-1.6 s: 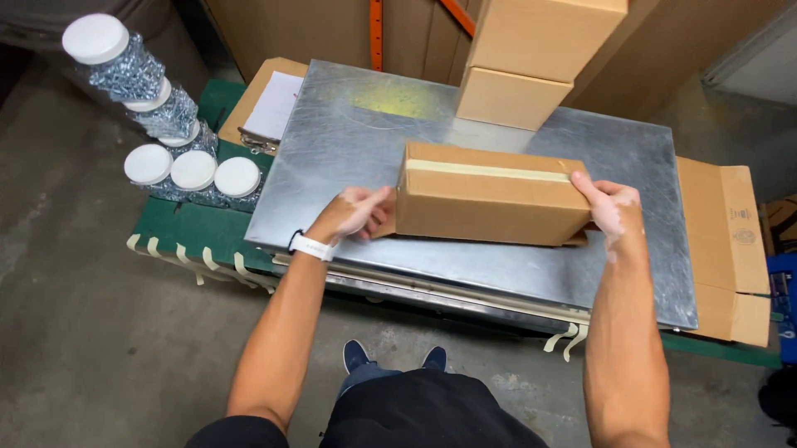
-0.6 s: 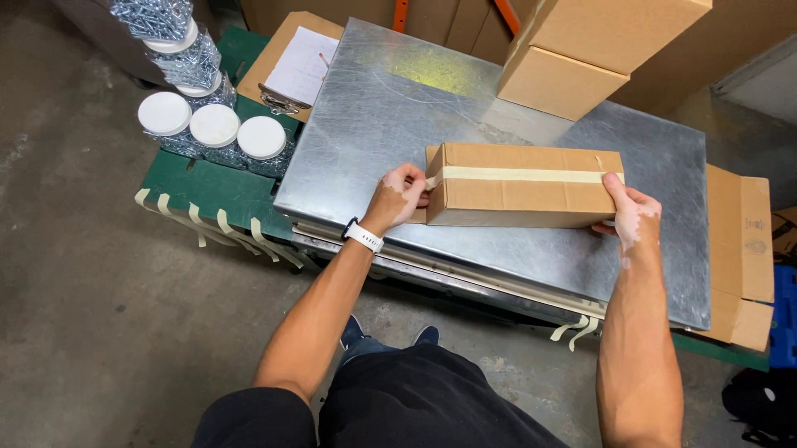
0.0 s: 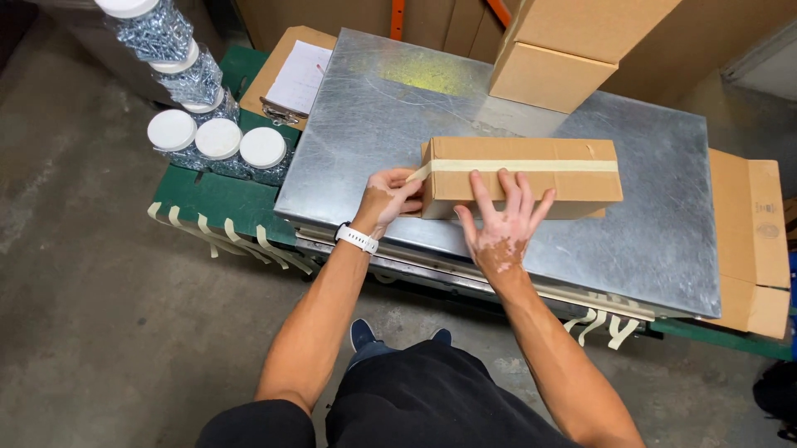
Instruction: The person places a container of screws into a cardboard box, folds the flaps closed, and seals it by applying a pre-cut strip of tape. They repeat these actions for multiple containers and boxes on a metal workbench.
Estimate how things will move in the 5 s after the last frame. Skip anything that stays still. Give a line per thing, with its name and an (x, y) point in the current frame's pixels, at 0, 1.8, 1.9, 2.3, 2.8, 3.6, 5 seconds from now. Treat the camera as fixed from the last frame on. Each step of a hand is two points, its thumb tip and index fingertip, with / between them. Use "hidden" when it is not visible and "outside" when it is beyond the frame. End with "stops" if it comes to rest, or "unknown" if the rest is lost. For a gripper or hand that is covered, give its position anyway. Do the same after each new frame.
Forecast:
long cardboard box: (523, 177) (529, 161) (528, 160) (497, 162) (494, 164) (454, 170) (495, 159)
strip of masking tape: (517, 165) hidden outside (628, 240) (354, 333) (305, 289) hidden
right hand: (459, 202)/(474, 174) (466, 176)/(455, 161) (469, 178)/(452, 155) (460, 183)/(449, 151) (457, 173)/(466, 144) (456, 158)/(477, 147) (454, 167)/(480, 140)

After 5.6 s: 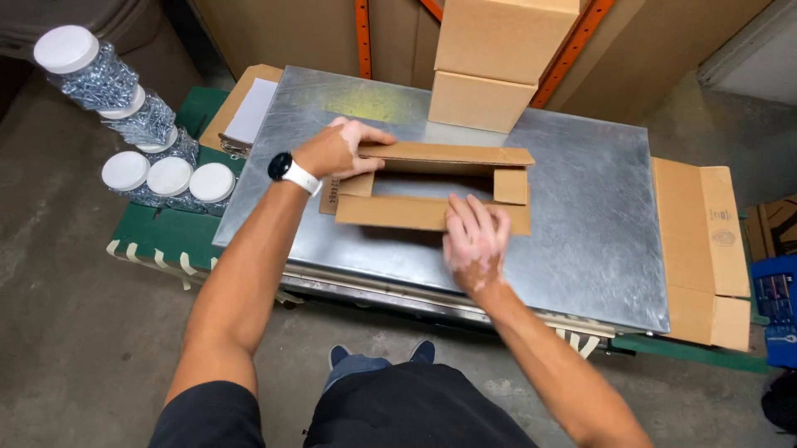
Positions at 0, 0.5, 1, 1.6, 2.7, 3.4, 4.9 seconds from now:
long cardboard box: (432, 187) (447, 179) (463, 211) (452, 226) (750, 216) (720, 253) (720, 253)
small cardboard box: (504, 37) (504, 37) (504, 37) (504, 37) (504, 37) (504, 37) (449, 171)
left hand: (390, 163)/(392, 141) (402, 172)/(377, 115) (348, 243)/(383, 222) (407, 254)/(404, 214) (410, 239)/(374, 210) (412, 240)/(374, 216) (403, 197)/(379, 171)
right hand: (448, 227)/(447, 211) (444, 214)/(451, 203) (569, 266)/(559, 276) (526, 256)/(558, 243) (746, 321)/(745, 324) (681, 318)/(668, 339) (514, 141)/(507, 145)

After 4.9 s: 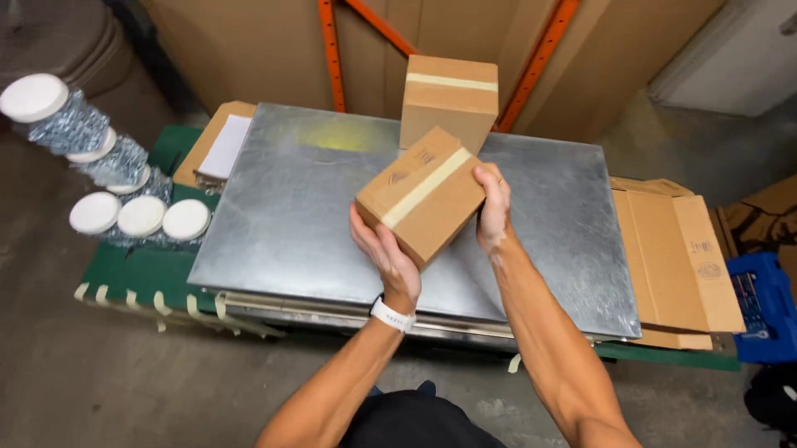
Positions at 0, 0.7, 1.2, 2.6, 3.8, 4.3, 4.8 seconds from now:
small cardboard box: (421, 197) (420, 223) (423, 221) (403, 240) (417, 200) (417, 201) (412, 210)
strip of masking tape: (426, 188) (426, 188) (428, 209) (421, 194) (485, 228) (475, 312) (384, 355)
left hand: (377, 224)/(352, 201) (388, 269)/(381, 263) (389, 262)/(390, 266) (387, 230)/(352, 165) (508, 268)/(515, 268) (480, 379)/(481, 381) (348, 406)/(353, 405)
right hand: (479, 166)/(473, 170) (443, 199)/(462, 179) (447, 202)/(467, 183) (399, 158)/(397, 149) (434, 190)/(421, 156) (434, 192)/(431, 152) (438, 188)/(457, 164)

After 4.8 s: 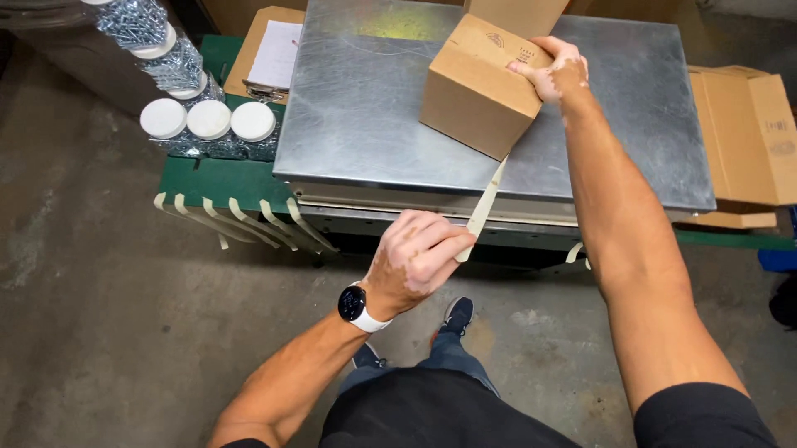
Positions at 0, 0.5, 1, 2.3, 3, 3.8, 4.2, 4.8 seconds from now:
small cardboard box: (486, 87) (464, 85) (462, 51) (455, 70) stops
strip of masking tape: (483, 208) (455, 207) (463, 226) (337, 236) (343, 216) (346, 251) (338, 230) (332, 228)
left hand: (462, 243)/(468, 241) (431, 233)/(437, 233) (463, 286)/(456, 294) (330, 211)/(321, 201) (338, 176)/(330, 151) (334, 224)/(328, 220) (342, 218)/(336, 220) (330, 214)/(312, 226)
right hand: (510, 65)/(528, 40) (458, 113)/(475, 53) (428, 61)/(462, 17) (326, 240)/(343, 218) (358, 253)/(370, 215) (363, 277)/(374, 270) (387, 324)/(402, 326) (393, 330)/(405, 335)

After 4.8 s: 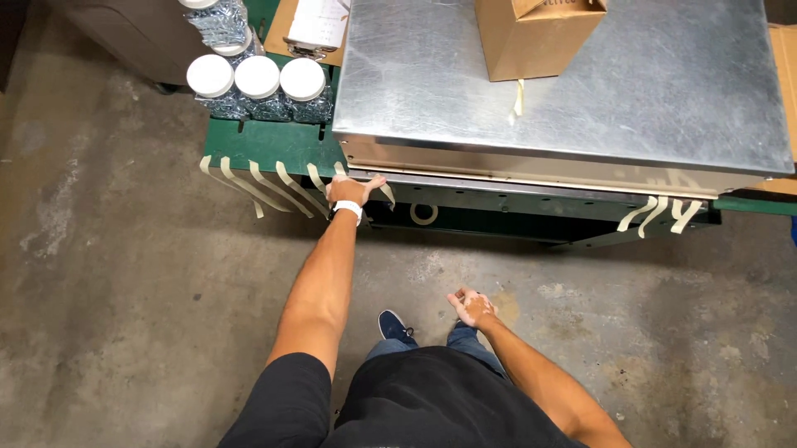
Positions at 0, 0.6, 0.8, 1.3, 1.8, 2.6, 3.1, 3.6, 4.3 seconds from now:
small cardboard box: (536, 35) (536, 35) outside (523, 7) (483, 30) (513, 38) (514, 39) (529, 32) (564, 64)
white-lidded jar of screws: hidden hidden hidden outside outside (516, 64) (560, 27) outside (200, 60)
left hand: (385, 177)/(364, 190) (463, 153)/(438, 157) (562, 12)/outside outside outside/(423, 21) (497, 84)/(499, 33) (541, 58)/outside outside (205, 77)/(195, 26)
right hand: (446, 294)/(455, 300) (558, 87)/(552, 86) (595, 22)/outside (549, 46)/outside (577, 85)/outside (549, 98)/(565, 67) (554, 94)/(574, 80) (553, 95)/(587, 76) (593, 74)/(608, 84)

